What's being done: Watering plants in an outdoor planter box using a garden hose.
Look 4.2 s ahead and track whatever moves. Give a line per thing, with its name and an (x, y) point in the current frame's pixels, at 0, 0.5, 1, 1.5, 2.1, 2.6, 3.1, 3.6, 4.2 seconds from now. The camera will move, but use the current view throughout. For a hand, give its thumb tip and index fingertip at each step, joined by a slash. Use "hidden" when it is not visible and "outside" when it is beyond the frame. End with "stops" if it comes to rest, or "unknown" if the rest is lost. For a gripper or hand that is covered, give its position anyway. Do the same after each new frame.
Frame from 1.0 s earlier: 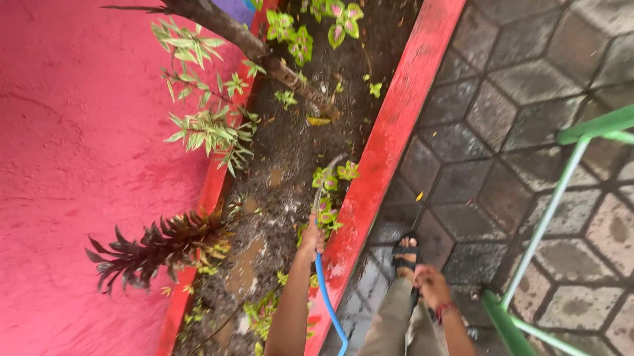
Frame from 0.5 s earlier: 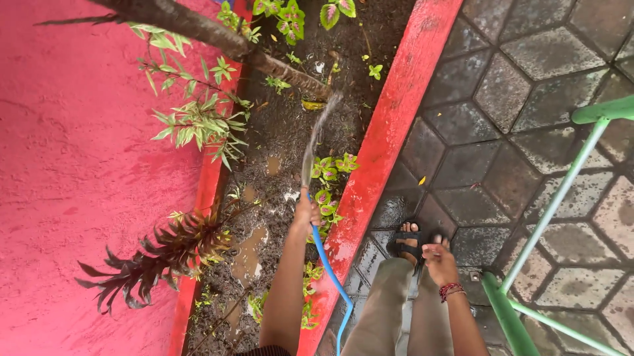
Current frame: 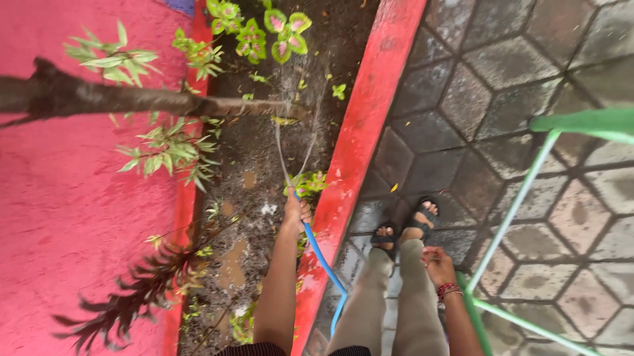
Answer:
blue garden hose: (329, 271) (350, 224) (345, 164) (365, 67) outside outside outside outside outside
left hand: (290, 188)/(299, 206) (311, 141)/(322, 159) (331, 98)/(342, 121) (339, 6)/(349, 30) outside outside outside outside outside
right hand: (423, 252)/(423, 251) (458, 211)/(458, 214) (462, 167)/(463, 171) (485, 133)/(485, 137) (549, 90)/(544, 93) (588, 32)/(578, 37) outside outside outside

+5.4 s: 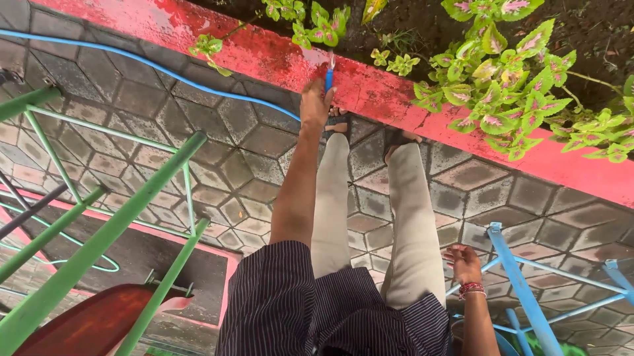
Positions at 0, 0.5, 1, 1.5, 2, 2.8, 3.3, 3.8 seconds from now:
blue garden hose: (188, 82) (217, 75) (256, 66) (262, 85) stops
right hand: (453, 248)/(452, 249) (439, 244)/(437, 244) (438, 247)/(435, 249) (436, 254)/(431, 256) (446, 255)/(443, 255) outside outside outside

